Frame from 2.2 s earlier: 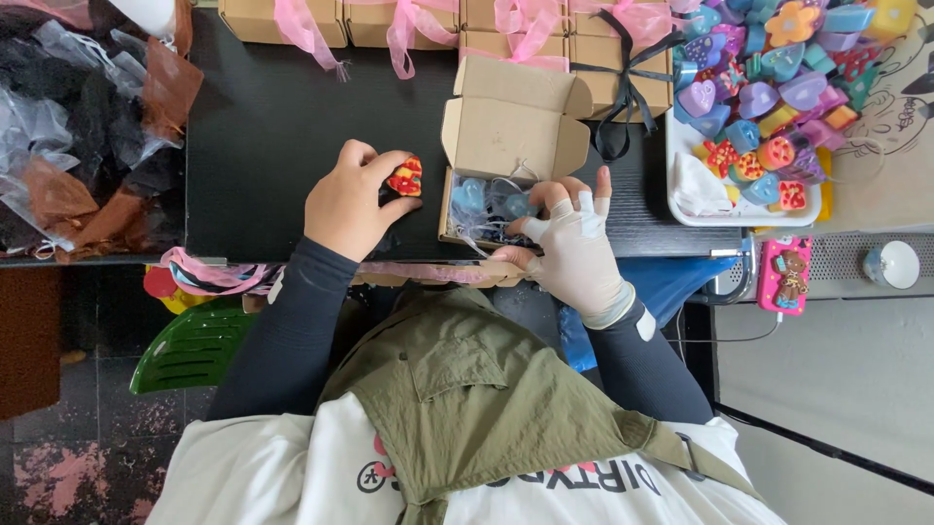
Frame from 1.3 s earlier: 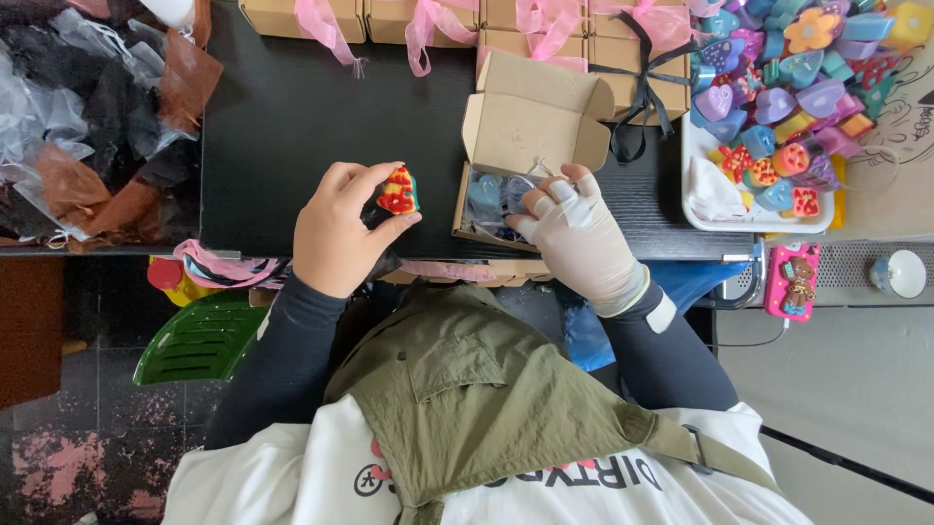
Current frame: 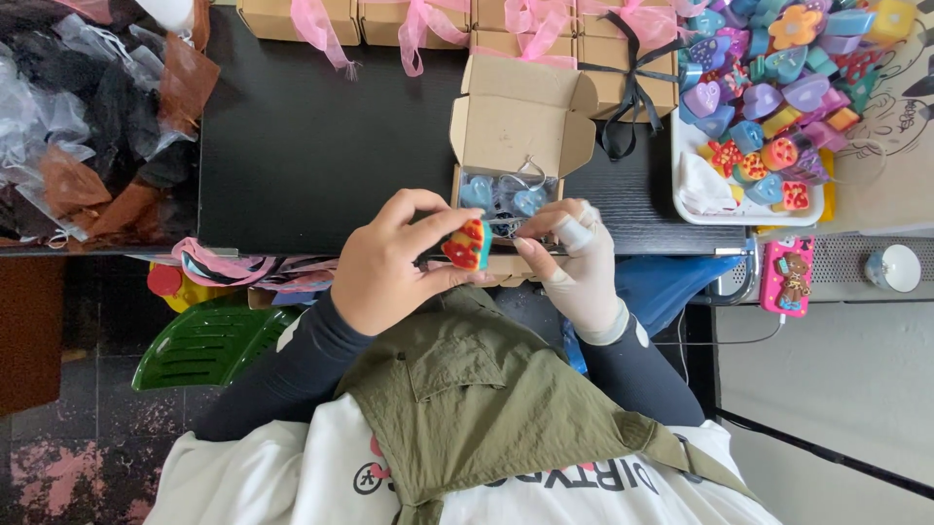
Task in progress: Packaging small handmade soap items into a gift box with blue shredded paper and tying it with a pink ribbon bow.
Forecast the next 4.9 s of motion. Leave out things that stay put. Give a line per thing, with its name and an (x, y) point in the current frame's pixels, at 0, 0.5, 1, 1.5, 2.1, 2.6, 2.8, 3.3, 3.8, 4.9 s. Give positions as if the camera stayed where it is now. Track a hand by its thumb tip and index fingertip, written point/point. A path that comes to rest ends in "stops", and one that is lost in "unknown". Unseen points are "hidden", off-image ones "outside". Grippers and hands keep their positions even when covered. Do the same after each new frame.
red, yellow and teal soap: (467, 245) (519, 289) (494, 300) (535, 352) (510, 324) (509, 335) (506, 340) (548, 306) (497, 276) (468, 262)
black organza pouch: hidden (447, 301) (457, 283) (464, 310) (457, 303) (464, 300) (463, 297) (474, 284) (460, 273) (456, 263)
left hand: (479, 275)/(469, 206) (451, 251)/(460, 183) (442, 249)/(456, 186) (465, 267)/(442, 258) (455, 254)/(451, 252) (437, 296)/(480, 214) (467, 366)/(502, 233) (471, 307)/(476, 266) (472, 291)/(462, 244) (497, 299)/(478, 240)
right hand: (507, 251)/(524, 238) (536, 301)/(503, 260) (498, 327)/(476, 287) (544, 369)/(509, 329) (526, 349)/(494, 308) (520, 374)/(486, 329) (513, 369)/(482, 325) (555, 340)/(530, 299) (517, 289)/(520, 272) (465, 307)/(479, 279)

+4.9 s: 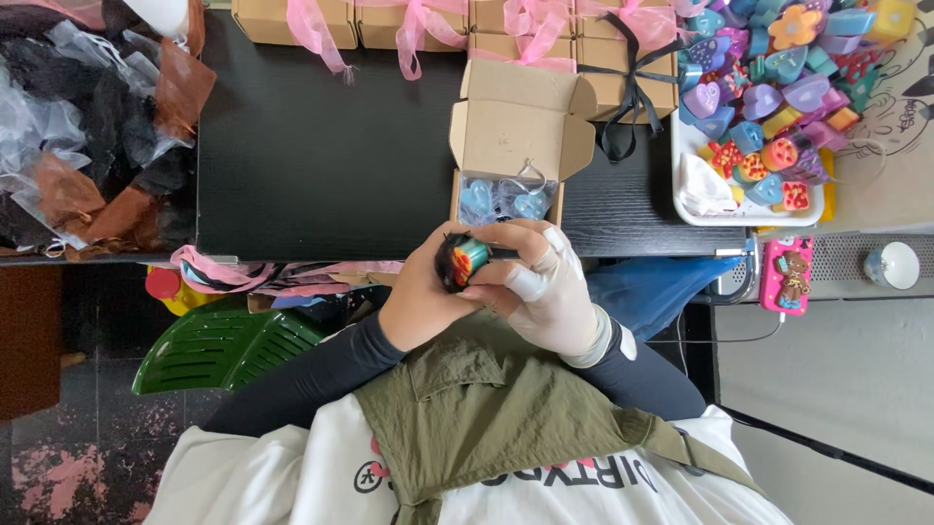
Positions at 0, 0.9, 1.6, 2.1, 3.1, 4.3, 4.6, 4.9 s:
red, yellow and teal soap: (467, 261) (471, 323) (465, 286) (456, 279) (469, 281) (526, 231) (517, 229) (512, 235)
black organza pouch: (455, 262) (480, 312) (471, 279) (465, 273) (478, 268) (533, 221) (519, 221) (506, 225)
left hand: (497, 298)/(477, 240) (472, 272)/(501, 286) (456, 233)/(481, 216) (440, 222)/(478, 218) (428, 217)/(462, 209) (440, 219)/(432, 196) (473, 252)/(466, 239) (472, 251)/(468, 240)
right hand: (464, 306)/(478, 278) (516, 328)/(525, 308) (504, 280)/(514, 275) (501, 289)/(514, 280) (534, 257)/(542, 261) (547, 230)/(545, 204) (533, 217)/(532, 186) (525, 215)/(511, 197)

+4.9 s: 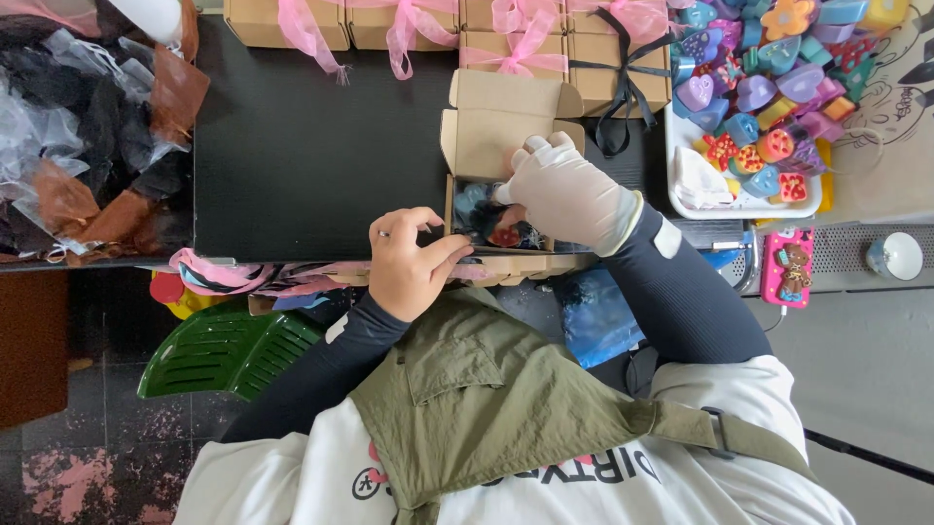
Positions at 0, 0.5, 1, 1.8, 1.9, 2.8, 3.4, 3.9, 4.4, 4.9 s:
small cardboard gift box: (502, 182) (502, 182) (502, 182) (489, 229) (488, 242) (498, 243) (481, 256) (458, 219) (472, 178) (472, 178)
left hand: (467, 251)/(462, 240) (478, 240)/(476, 215) (484, 252)/(450, 183) (461, 263)/(431, 182) (453, 255)/(431, 191) (479, 277)/(453, 207) (454, 262)/(441, 226) (434, 255)/(451, 239) (186, 275)/(169, 285) (212, 275)/(185, 286)
right hand: (518, 213)/(504, 196) (512, 226)/(510, 185) (579, 190)/(594, 144) (570, 298)/(551, 179) (539, 311)/(544, 191) (535, 261)/(589, 176) (526, 266)/(533, 226) (495, 269)/(475, 261) (467, 243)/(471, 196) (465, 237)/(467, 198)

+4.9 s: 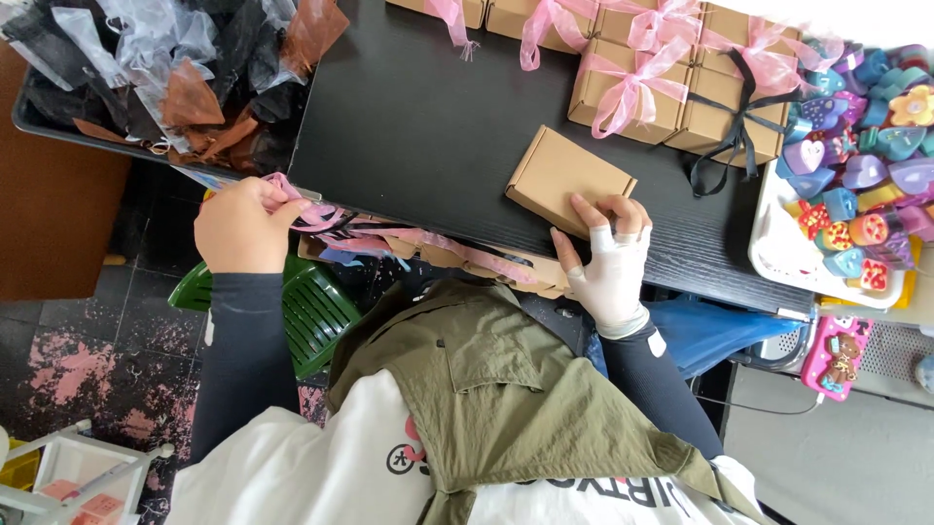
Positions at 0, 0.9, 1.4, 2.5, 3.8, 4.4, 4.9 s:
small cardboard gift box: (569, 182) (569, 182) (569, 182) (569, 182) (527, 214) (472, 234) (498, 231)
pink sheer ribbon: (296, 204) (291, 235) (393, 188) (558, 252) (659, 306) (541, 291) (573, 244)
left hand: (308, 201)/(282, 204) (252, 239)/(236, 237) (528, 308)/(529, 301) (435, 274)/(476, 256) (518, 218)/(528, 210) (448, 202)/(494, 208) (496, 211)/(465, 153)
right hand: (556, 235)/(575, 199) (558, 234)/(575, 203) (521, 336)/(516, 284) (670, 242)/(683, 222) (526, 295)/(606, 208) (539, 302)/(516, 274) (611, 243)/(609, 271)

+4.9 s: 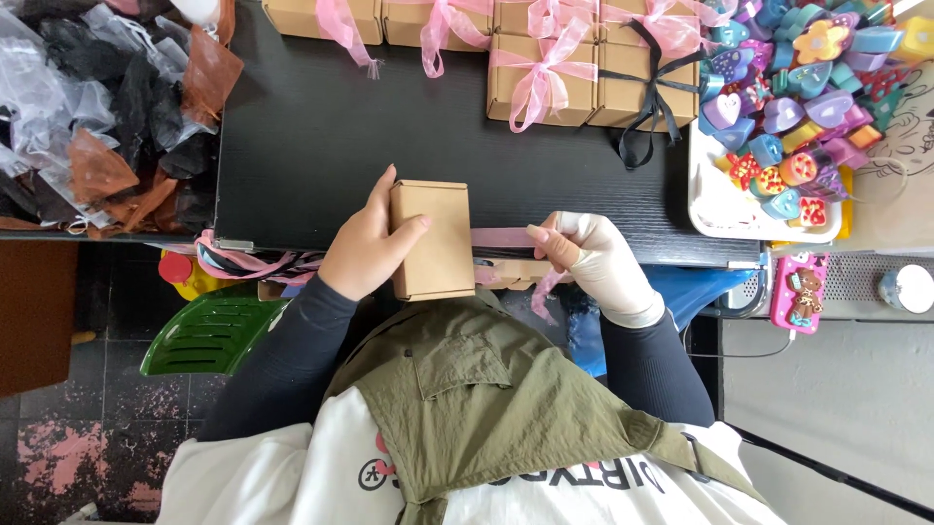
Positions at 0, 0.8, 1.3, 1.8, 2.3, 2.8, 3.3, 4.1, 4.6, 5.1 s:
small cardboard gift box: (432, 239) (462, 244) (462, 244) (453, 236) (452, 234) (460, 226) (485, 216) (500, 217) (519, 234) (538, 242)
pink sheer ribbon: (504, 238) (512, 235) (515, 232) (535, 222) (544, 228) (548, 233) (554, 200) (540, 284) (503, 241) (517, 237)
left hand: (423, 221)/(383, 168) (438, 221)/(464, 157) (528, 298)/(541, 134) (466, 307)/(517, 203) (460, 305)/(509, 215) (475, 296)/(508, 211) (527, 228)/(537, 195) (519, 212)/(489, 147) (493, 235)/(508, 186) (496, 228)/(508, 182)
right hand: (535, 231)/(542, 259) (531, 227)/(546, 182) (508, 218)/(487, 211) (579, 192)/(559, 194) (604, 205)/(585, 213) (662, 295)/(689, 190) (425, 341)/(378, 314) (507, 185)/(509, 143) (547, 217)/(554, 212) (559, 267)/(573, 277)

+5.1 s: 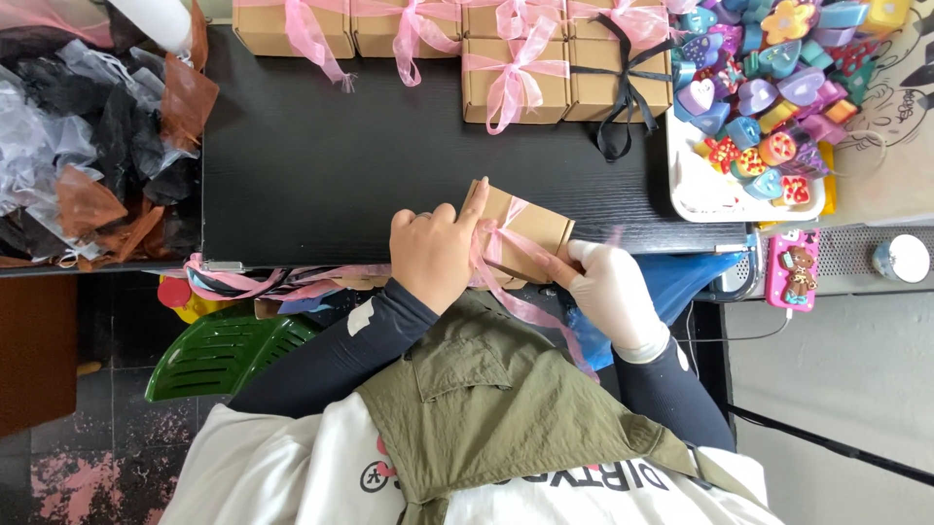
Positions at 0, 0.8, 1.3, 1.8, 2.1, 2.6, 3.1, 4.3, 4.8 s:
small cardboard gift box: (515, 236) (513, 244) (531, 236) (568, 208) (592, 193) (560, 184) (525, 218) (457, 230) (463, 219)
pink sheer ribbon: (496, 233) (506, 245) (527, 239) (539, 208) (556, 179) (536, 200) (527, 230) (448, 234) (452, 217)
left hand: (476, 226)/(483, 179) (444, 228)/(450, 190) (434, 271)/(444, 271) (458, 268)/(468, 263) (460, 267)/(475, 264) (504, 285)/(516, 293) (454, 284)/(493, 272) (429, 225)/(410, 189) (438, 212)/(402, 169)
right hand: (539, 259)/(556, 269) (561, 251)/(553, 272) (588, 243)/(571, 263) (593, 232)/(549, 227) (599, 232)/(570, 230) (576, 228)/(538, 235) (587, 242)/(533, 232) (497, 241)/(521, 251) (497, 218)/(526, 231)

